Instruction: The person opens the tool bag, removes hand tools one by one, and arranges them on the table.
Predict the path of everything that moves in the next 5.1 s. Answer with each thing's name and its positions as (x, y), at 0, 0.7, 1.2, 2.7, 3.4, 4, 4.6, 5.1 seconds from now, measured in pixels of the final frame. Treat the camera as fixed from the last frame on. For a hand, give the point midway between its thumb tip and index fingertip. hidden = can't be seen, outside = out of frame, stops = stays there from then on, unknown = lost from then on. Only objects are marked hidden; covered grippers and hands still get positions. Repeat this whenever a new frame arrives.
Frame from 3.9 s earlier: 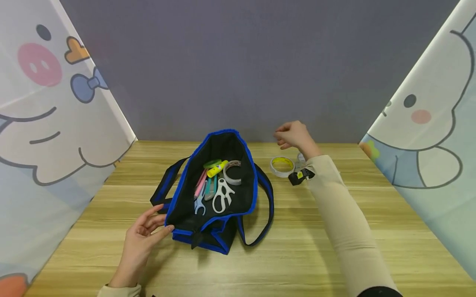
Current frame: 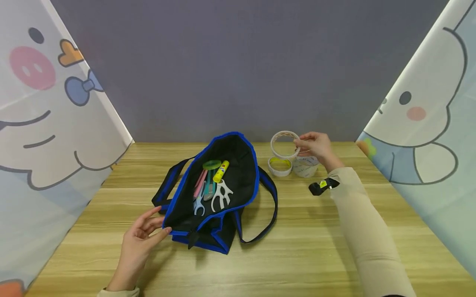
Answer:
white tape roll with red-printed core: (286, 144) (326, 147) (333, 163) (330, 168) stops
right hand: (298, 139) (341, 147) (347, 164) (323, 144) (241, 145) (217, 157) (213, 164) (214, 162)

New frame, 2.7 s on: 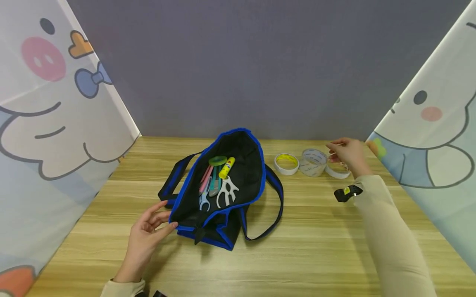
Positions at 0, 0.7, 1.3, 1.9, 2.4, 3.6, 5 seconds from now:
small green tape roll: (218, 160) (218, 160) (218, 160) (216, 161) (214, 163) (243, 158) (321, 152)
right hand: (332, 143) (248, 142) (223, 154) (219, 160) (220, 159) (249, 154) (333, 152)

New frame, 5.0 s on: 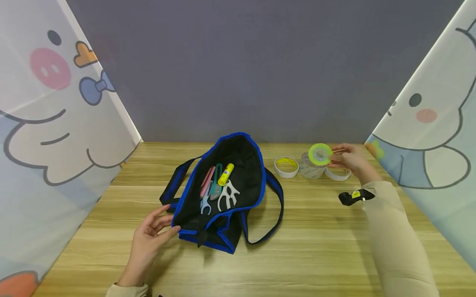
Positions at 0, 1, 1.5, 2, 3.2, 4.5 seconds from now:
small green tape roll: (321, 154) (360, 173) stops
right hand: (332, 155) (374, 182) (377, 183) (371, 165) (261, 138) (226, 176)

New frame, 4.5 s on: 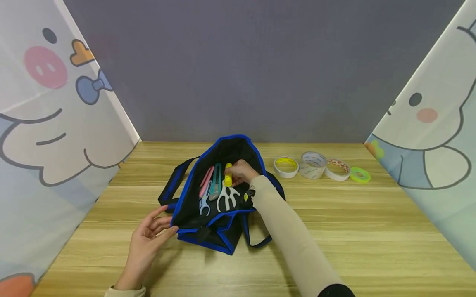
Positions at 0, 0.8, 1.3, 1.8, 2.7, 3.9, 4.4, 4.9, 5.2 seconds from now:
yellow glue stick: (228, 175) (245, 160) (270, 159) (292, 166) (294, 178) stops
right hand: (225, 176) (245, 154) (273, 152) (297, 160) (296, 178) (280, 151) (238, 154) (228, 172) (227, 187)

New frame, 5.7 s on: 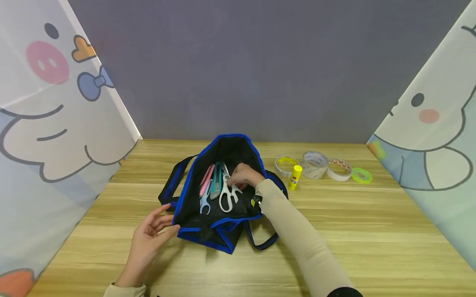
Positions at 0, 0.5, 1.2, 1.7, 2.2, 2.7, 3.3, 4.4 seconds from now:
white-handled scissors: (226, 184) (226, 181) (231, 162) (241, 160) (270, 166) (302, 178) (313, 202) (309, 200)
right hand: (229, 187) (227, 182) (231, 164) (242, 162) (273, 168) (307, 181) (317, 205) (317, 198)

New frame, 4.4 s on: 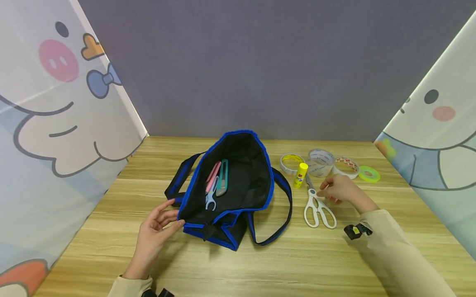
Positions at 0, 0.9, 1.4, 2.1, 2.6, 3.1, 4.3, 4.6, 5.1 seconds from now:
teal utility knife: (222, 177) (222, 177) (222, 177) (223, 178) (226, 179) (233, 178) (289, 184) (307, 190) (336, 194)
right hand: (322, 196) (246, 166) (224, 169) (223, 184) (225, 183) (235, 185) (297, 194) (314, 201) (344, 207)

